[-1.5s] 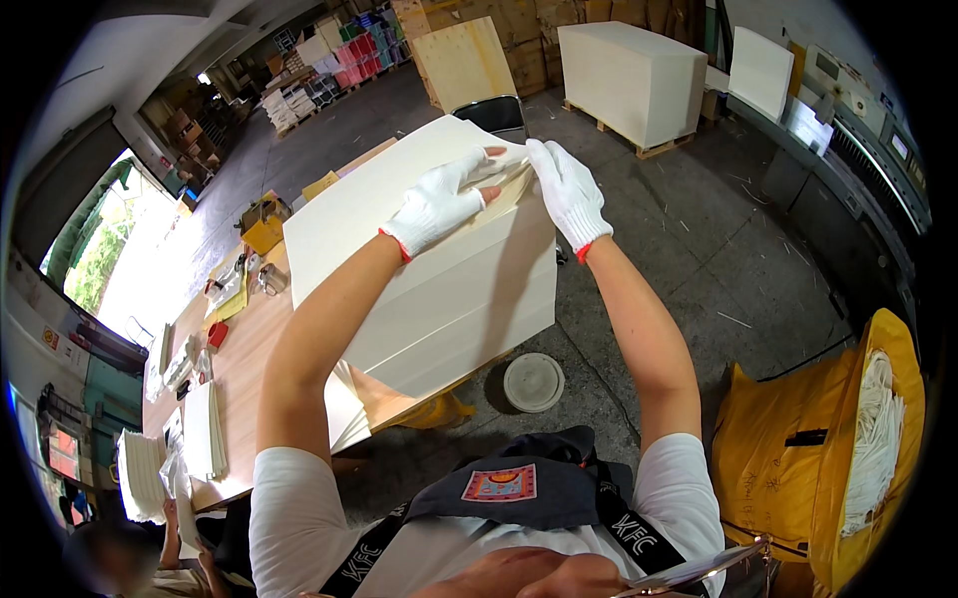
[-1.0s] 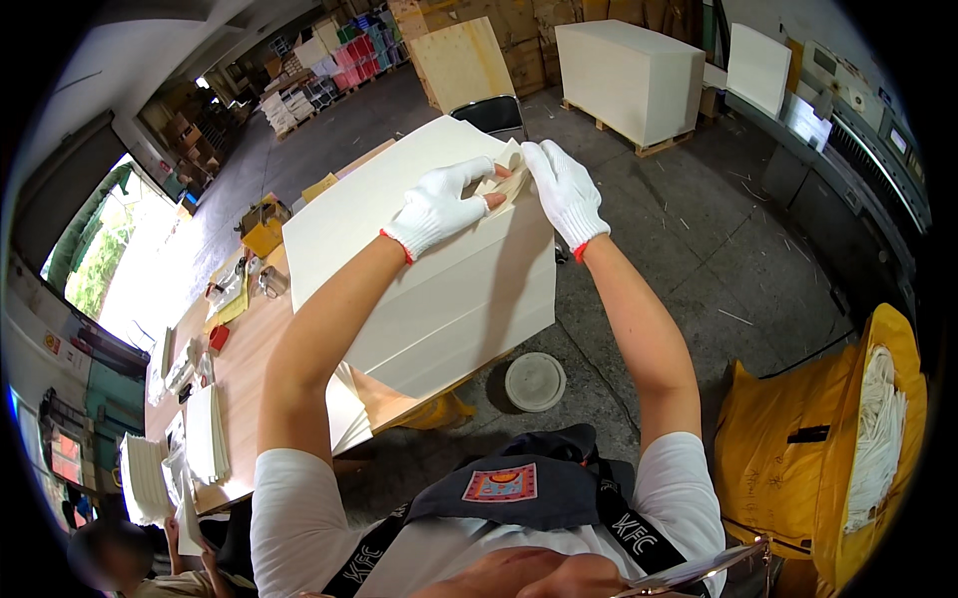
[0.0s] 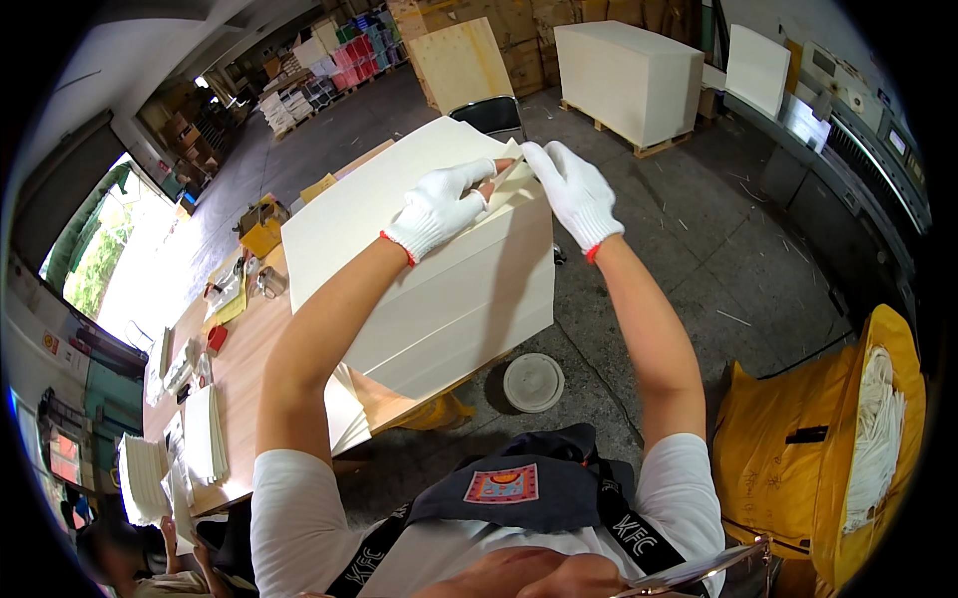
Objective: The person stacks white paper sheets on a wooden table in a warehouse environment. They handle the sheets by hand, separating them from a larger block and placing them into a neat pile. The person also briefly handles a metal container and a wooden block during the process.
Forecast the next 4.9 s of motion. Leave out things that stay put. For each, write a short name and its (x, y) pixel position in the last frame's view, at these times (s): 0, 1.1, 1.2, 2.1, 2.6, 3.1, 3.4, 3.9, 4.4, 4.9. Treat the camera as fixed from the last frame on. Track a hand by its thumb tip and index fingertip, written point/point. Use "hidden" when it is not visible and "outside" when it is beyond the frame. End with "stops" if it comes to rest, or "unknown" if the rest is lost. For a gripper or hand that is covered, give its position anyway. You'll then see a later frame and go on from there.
left hand: (486, 191)/(501, 173) (497, 207)/(506, 178) (494, 207)/(512, 177) (491, 194)/(500, 171) (497, 197)/(502, 170) (501, 202)/(504, 178) (489, 186)/(505, 174) (499, 201)/(506, 183) (490, 190)/(506, 185) (503, 207)/(506, 184)
right hand: (532, 152)/(546, 171) (533, 154)/(542, 183) (541, 150)/(552, 178) (527, 153)/(534, 175) (535, 153)/(541, 177) (533, 154)/(541, 176) (534, 153)/(542, 177) (535, 154)/(545, 178) (528, 172)/(545, 173) (536, 160)/(542, 190)

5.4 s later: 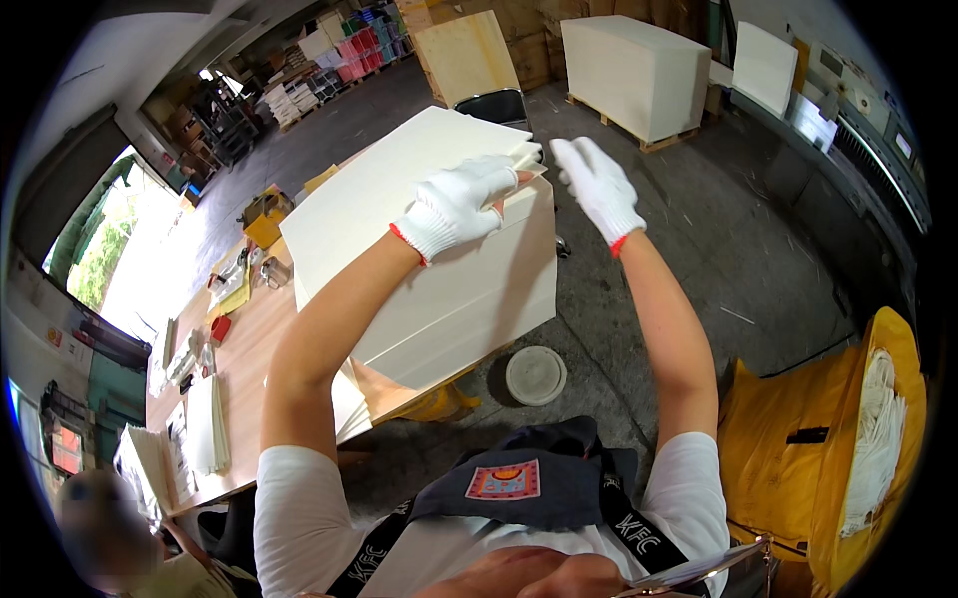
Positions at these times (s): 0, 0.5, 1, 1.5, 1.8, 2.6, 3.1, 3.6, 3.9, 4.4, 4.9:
fanned bunch of white paper sheets: (394, 188) (393, 190) (386, 191) (387, 191) (387, 191) (389, 192) (389, 191) (392, 191) (387, 191) (379, 198) (414, 254)
left hand: (499, 199)/(525, 173) (495, 189)/(501, 169) (493, 185)/(504, 167) (498, 185)/(501, 163) (502, 191)/(504, 172) (503, 193)/(507, 175) (496, 189)/(508, 173) (503, 200)/(511, 176) (492, 194)/(518, 168) (445, 328)/(446, 318) (351, 333)/(389, 308)
right hand: (559, 145)/(568, 170) (531, 183)/(556, 185) (525, 148)/(533, 166) (536, 147)/(542, 171) (535, 148)/(543, 169) (537, 151)/(542, 169) (536, 149)/(543, 172) (538, 150)/(545, 173) (549, 134)/(558, 147) (430, 187)/(430, 187) (570, 239)/(558, 238)

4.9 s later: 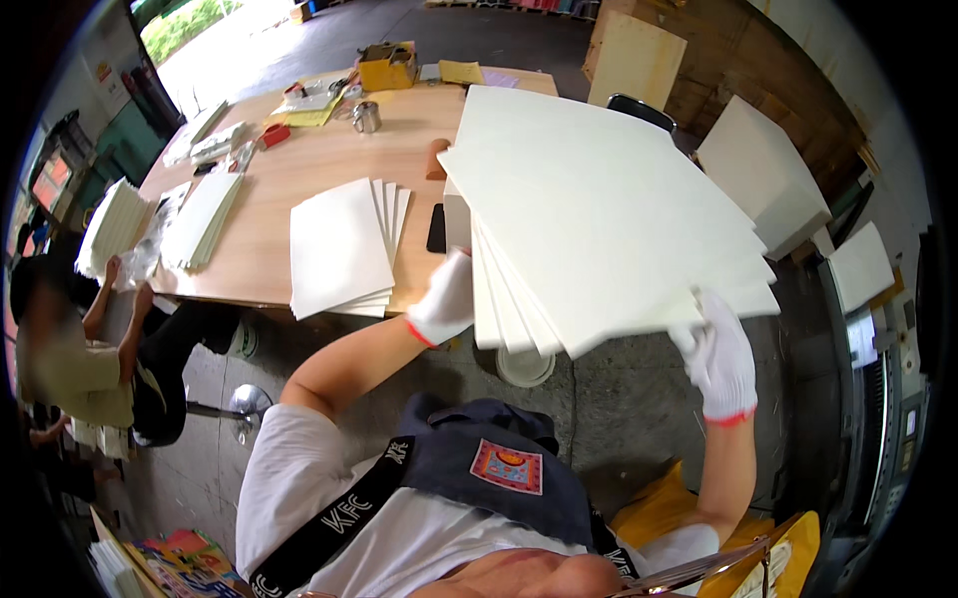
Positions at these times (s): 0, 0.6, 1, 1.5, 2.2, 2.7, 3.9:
fanned bunch of white paper sheets: (599, 209) (441, 167) (310, 188) (339, 240) (346, 229) stops
left hand: (467, 228)/(510, 229) (346, 279)/(356, 265) (305, 281)/(304, 278) (329, 300)/(334, 301) (387, 208)/(387, 172) (650, 196)/(650, 185) (666, 199)/(681, 193)
right hand: (710, 293)/(694, 282) (589, 250)/(578, 218) (359, 266)/(365, 266) (376, 284)/(389, 298) (594, 340)/(584, 352) (691, 220)/(701, 248) (718, 199)/(703, 210)

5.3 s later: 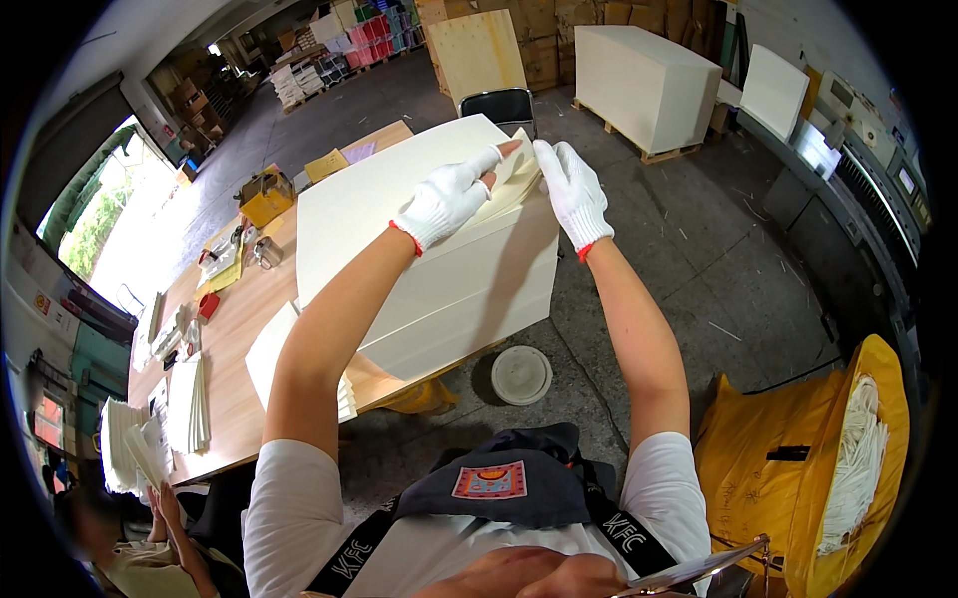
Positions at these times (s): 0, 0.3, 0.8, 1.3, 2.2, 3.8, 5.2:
left hand: (494, 183)/(508, 165) (506, 205)/(505, 179) (495, 202)/(518, 172) (497, 188)/(504, 171) stops
right hand: (542, 146)/(548, 168) (543, 149)/(547, 169) (542, 148)/(550, 168) (534, 187)/(560, 187) (547, 150)/(547, 173) (543, 176)/(557, 176) (535, 191)/(558, 190)

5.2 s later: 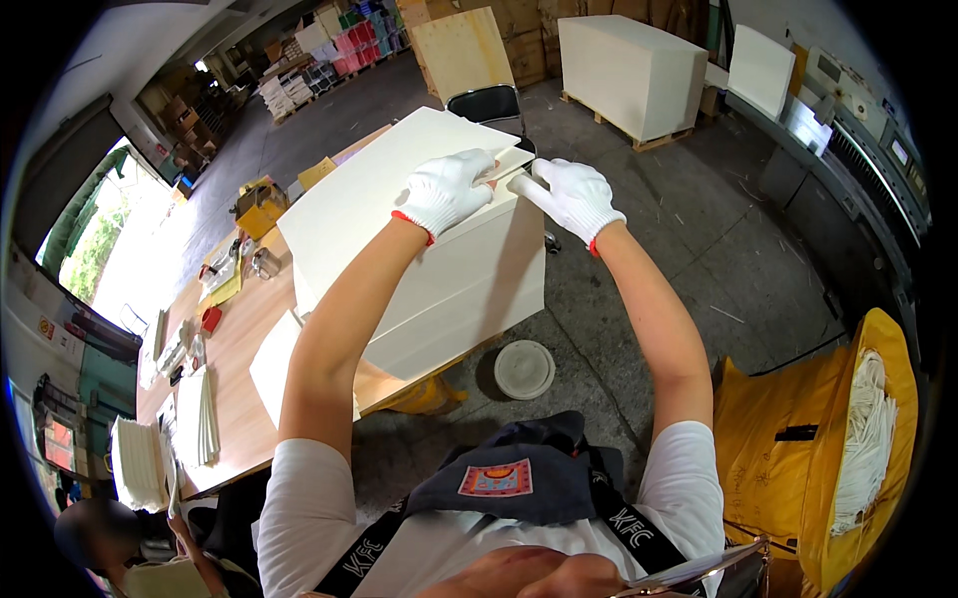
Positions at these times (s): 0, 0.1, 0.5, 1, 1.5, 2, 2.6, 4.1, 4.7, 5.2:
right hand: (518, 183)/(543, 181) (519, 181)/(542, 176) (519, 145)/(531, 173) (527, 148)/(533, 169) (526, 150)/(533, 171) (527, 152)/(528, 162) (529, 176)/(554, 191) (528, 159)/(533, 184) (523, 186)/(545, 187) (512, 163)/(526, 164)

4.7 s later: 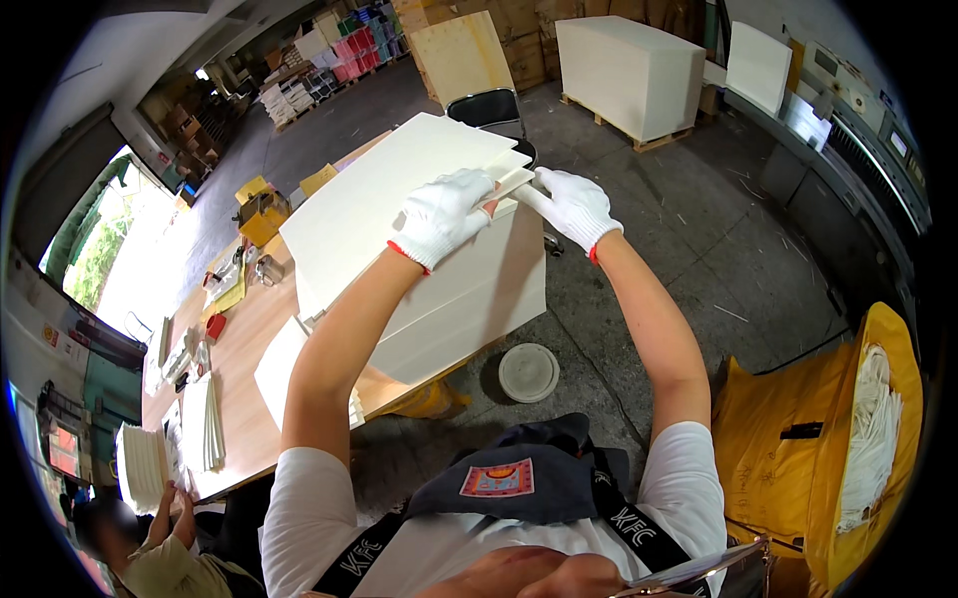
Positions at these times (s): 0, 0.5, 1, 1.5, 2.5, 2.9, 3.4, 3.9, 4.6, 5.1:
fanned bunch of white paper sheets: (389, 196) (387, 195) (386, 195) (384, 195) (385, 196) (386, 196) (385, 197) (381, 200) (385, 213) (430, 277)
left hand: (488, 204)/(493, 186) (492, 188)/(494, 170) (492, 200)/(489, 179) (496, 200)/(496, 186) (490, 195)/(497, 178) (489, 195)/(507, 179) (498, 205)/(502, 188) (493, 198)/(510, 169) (413, 318)/(412, 298) (375, 340)/(388, 323)
right hand: (520, 189)/(542, 190) (508, 167)/(523, 168) (525, 157)/(533, 175) (524, 159)/(533, 175) (527, 155)/(533, 177) (537, 159)/(547, 184) (529, 172)/(536, 191) (529, 150)/(515, 155) (463, 206)/(461, 198) (595, 251)/(579, 249)

